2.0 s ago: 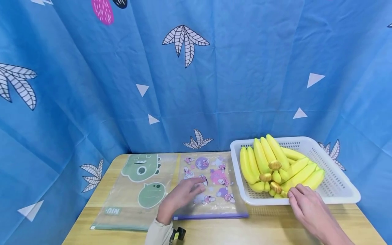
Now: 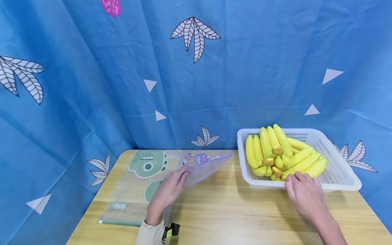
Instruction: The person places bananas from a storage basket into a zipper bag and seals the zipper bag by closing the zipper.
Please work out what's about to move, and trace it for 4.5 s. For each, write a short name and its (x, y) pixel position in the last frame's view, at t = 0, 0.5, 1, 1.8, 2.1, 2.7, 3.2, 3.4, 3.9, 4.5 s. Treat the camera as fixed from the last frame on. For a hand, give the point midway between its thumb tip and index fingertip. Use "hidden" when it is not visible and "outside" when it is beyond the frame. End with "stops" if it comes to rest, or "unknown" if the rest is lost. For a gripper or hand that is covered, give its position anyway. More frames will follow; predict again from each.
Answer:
clear zipper bag with purple zip and pink cartoons: (203, 168) (196, 165) (198, 161) (219, 181) (222, 178) (213, 177) (222, 172) (225, 168) (225, 162) (212, 162)
left hand: (188, 173) (168, 159) (180, 158) (216, 177) (219, 177) (196, 167) (209, 167) (209, 174) (202, 173) (188, 157)
right hand: (288, 183) (288, 184) (284, 179) (237, 174) (239, 172) (227, 174) (246, 165) (250, 162) (250, 162) (229, 162)

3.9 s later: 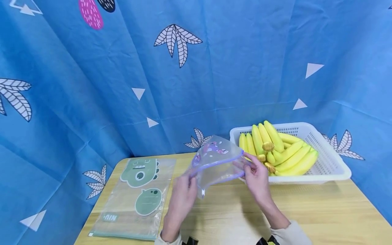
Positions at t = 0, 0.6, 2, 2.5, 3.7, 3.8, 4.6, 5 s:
clear zipper bag with purple zip and pink cartoons: (217, 162) (204, 163) (203, 162) (205, 170) (204, 173) (202, 170) (196, 169) (196, 168)
left hand: (194, 175) (180, 161) (183, 158) (189, 160) (195, 163) (192, 162) (184, 160) (186, 161)
right hand: (241, 160) (221, 162) (208, 181) (206, 197) (215, 148) (211, 147) (209, 144) (257, 141)

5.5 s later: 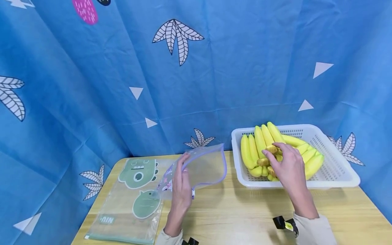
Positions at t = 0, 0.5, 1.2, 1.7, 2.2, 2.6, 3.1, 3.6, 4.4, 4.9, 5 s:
clear zipper bag with purple zip and pink cartoons: (196, 169) (194, 169) (191, 173) (193, 173) (193, 172) (193, 171) (192, 171) (193, 171) (196, 165) (188, 169) (184, 171)
bunch of three yellow bananas: (269, 137) (266, 140) (269, 151) (271, 151) (272, 150) (269, 151) (267, 150) (267, 146) (261, 142) (230, 153) (224, 157)
right hand: (267, 148) (276, 146) (294, 154) (293, 157) (293, 152) (291, 150) (291, 145) (294, 142) (289, 142) (254, 152) (246, 155)

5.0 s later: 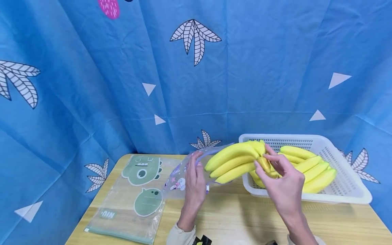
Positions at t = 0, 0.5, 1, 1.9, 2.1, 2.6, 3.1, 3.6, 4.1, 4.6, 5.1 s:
clear zipper bag with purple zip and pink cartoons: (192, 171) (193, 174) (189, 177) (180, 180) (180, 180) (184, 176) (178, 174) (179, 166) (175, 168) (171, 172) (175, 172)
bunch of three yellow bananas: (235, 161) (232, 163) (220, 174) (210, 187) (209, 186) (205, 171) (193, 169) (194, 163) (186, 161) (178, 165) (176, 168)
left hand: (199, 158) (208, 163) (204, 166) (194, 173) (195, 173) (198, 175) (190, 181) (183, 180) (188, 183) (187, 183) (190, 185)
right hand: (257, 160) (247, 163) (227, 172) (223, 195) (222, 191) (220, 177) (208, 175) (210, 172) (203, 168) (200, 168) (197, 171)

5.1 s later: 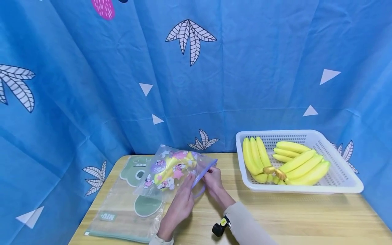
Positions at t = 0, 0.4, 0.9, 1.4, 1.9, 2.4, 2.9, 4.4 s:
bunch of three yellow bananas: (255, 155) (255, 155) (255, 155) (255, 155) (259, 155) (253, 148) (255, 152) (211, 175)
left hand: (189, 183) (190, 183) (189, 179) (189, 177) (188, 176) (185, 174) stops
right hand: (196, 169) (205, 175) (231, 161) (262, 168) (261, 163) (260, 160) (262, 161) (224, 165)

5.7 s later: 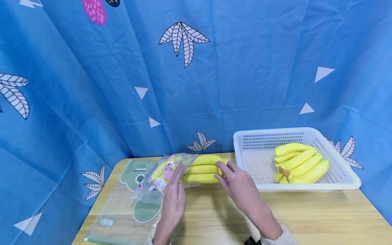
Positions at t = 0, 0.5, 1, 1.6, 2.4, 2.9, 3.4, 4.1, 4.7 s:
clear zipper bag with purple zip and pink cartoons: (167, 175) (168, 173) (164, 172) (168, 175) (175, 171) (189, 164) (184, 169) (195, 164) (195, 165)
bunch of three yellow bananas: (164, 168) (163, 168) (158, 169) (162, 172) (162, 168) (176, 162) (169, 165) (186, 156) (185, 156)
bunch of three yellow bananas: (203, 169) (204, 168) (189, 179) (195, 173) (186, 174) (196, 165) (191, 169) (201, 159) (202, 165)
left hand: (179, 173) (176, 179) (168, 174) (177, 174) (181, 175) (188, 176) (187, 177) (185, 183) (186, 186)
right hand: (213, 172) (214, 171) (197, 186) (202, 178) (193, 180) (200, 180) (198, 183) (205, 179) (200, 190)

